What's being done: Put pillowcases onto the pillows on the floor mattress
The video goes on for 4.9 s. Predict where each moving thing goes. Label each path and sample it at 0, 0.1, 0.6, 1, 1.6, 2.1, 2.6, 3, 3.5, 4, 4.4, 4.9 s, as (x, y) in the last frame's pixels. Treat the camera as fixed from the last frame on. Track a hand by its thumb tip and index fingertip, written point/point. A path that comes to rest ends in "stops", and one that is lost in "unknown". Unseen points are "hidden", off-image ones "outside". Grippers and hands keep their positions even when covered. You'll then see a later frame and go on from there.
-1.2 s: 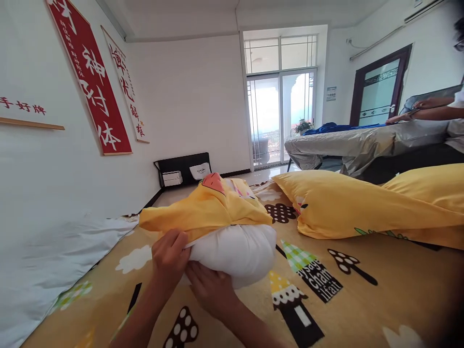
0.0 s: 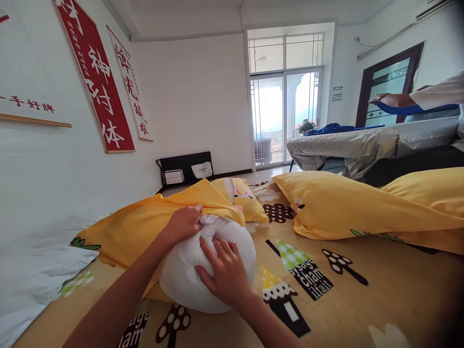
white pillow insert: (203, 264) (204, 263) (205, 267) (218, 263) (222, 274) (186, 248) (208, 276) (197, 271) (196, 275) (208, 278) (200, 256) (195, 247)
yellow printed pillowcase: (160, 224) (160, 223) (165, 221) (171, 225) (174, 232) (146, 193) (150, 256) (149, 248) (154, 247) (155, 265) (156, 283) (183, 314)
left hand: (198, 221)/(199, 219) (197, 219)/(201, 217) (189, 216)/(191, 215) (202, 229)/(207, 229) (177, 256)/(176, 271) (138, 189)/(129, 202) (188, 230)/(183, 235) (230, 267)/(233, 258) (226, 271)/(224, 270) (241, 255)/(244, 259) (233, 321)/(237, 305) (213, 276)/(219, 271)
right hand: (199, 264)/(200, 238) (199, 262)/(200, 239) (200, 259)/(200, 235) (205, 228)/(204, 221) (246, 251)/(253, 221) (220, 217)/(232, 207) (239, 248)/(238, 249) (241, 251)/(232, 251) (246, 256)/(240, 252) unknown

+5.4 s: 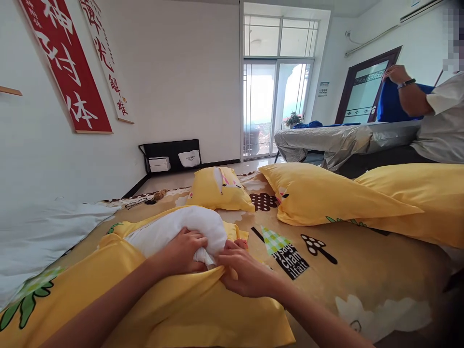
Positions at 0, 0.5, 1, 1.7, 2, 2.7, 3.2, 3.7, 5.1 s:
white pillow insert: (178, 234) (186, 252) (184, 251) (186, 223) (186, 227) (177, 224) (192, 232) (187, 215) hidden
yellow printed pillowcase: (163, 300) (171, 302) (161, 312) (169, 277) (168, 282) (172, 273) (191, 278) (184, 272) hidden
left hand: (205, 264)/(206, 259) (121, 283)/(138, 273) (129, 252)/(122, 263) (95, 233)/(76, 254) (98, 235)/(74, 255) (99, 221)/(76, 238) (145, 245)/(129, 262) (149, 234)/(134, 249) unknown
right hand: (225, 275)/(227, 276) (245, 273)/(240, 274) (246, 244)/(244, 250) (245, 212)/(252, 221) (241, 212)/(246, 219) (238, 219)/(244, 225) (252, 238)/(253, 242) (217, 227)/(218, 226) unknown

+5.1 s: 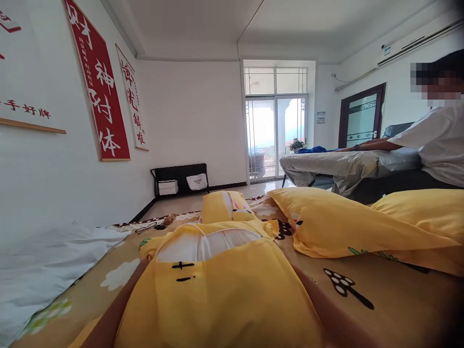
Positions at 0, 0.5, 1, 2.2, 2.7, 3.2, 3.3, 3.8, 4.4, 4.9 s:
white pillow insert: hidden (218, 308) (224, 336) (206, 243) (208, 247) (212, 252) (212, 252) (215, 256) (214, 206) (208, 227)
yellow printed pillowcase: hidden (206, 255) (217, 273) (208, 293) (207, 284) (216, 299) (217, 299) (220, 297) (212, 268) (205, 287)

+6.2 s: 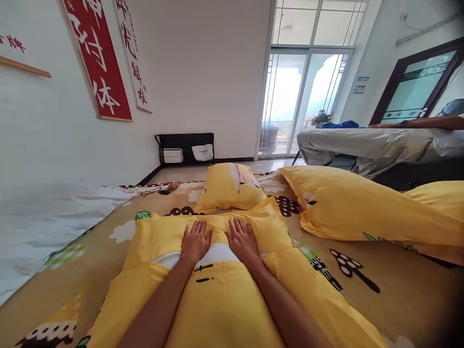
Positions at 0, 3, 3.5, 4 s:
white pillow insert: (216, 254) hidden (189, 248) (189, 248)
yellow printed pillowcase: (218, 280) hidden (208, 265) (209, 276)

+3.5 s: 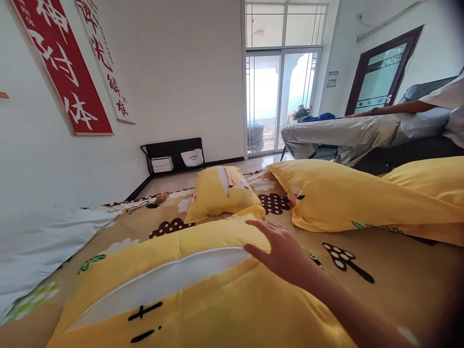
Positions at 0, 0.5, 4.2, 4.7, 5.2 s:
white pillow insert: (167, 282) (167, 282) hidden hidden (144, 296)
yellow printed pillowcase: (192, 295) (193, 310) (162, 291) (156, 296) (159, 300)
right hand: (238, 249)/(235, 221) (235, 236)/(239, 243) (266, 240)/(251, 233) (267, 239)/(249, 234) (262, 238)/(251, 235)

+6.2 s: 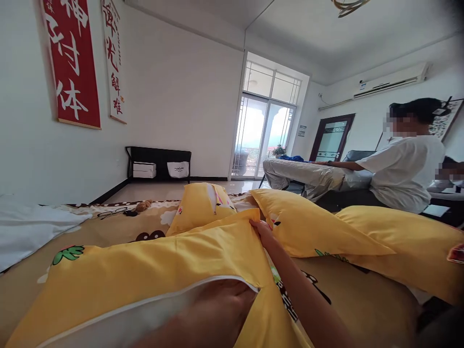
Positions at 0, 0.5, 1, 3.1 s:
white pillow insert: (149, 319) outside outside (122, 269)
yellow printed pillowcase: (167, 276) (177, 290) (173, 296) (139, 296)
left hand: (251, 312)/(256, 313) (147, 328)/(161, 342) outside unknown
right hand: (246, 217)/(244, 220) (259, 204)/(259, 204) (266, 202)/(271, 208) (229, 289)/(227, 289)

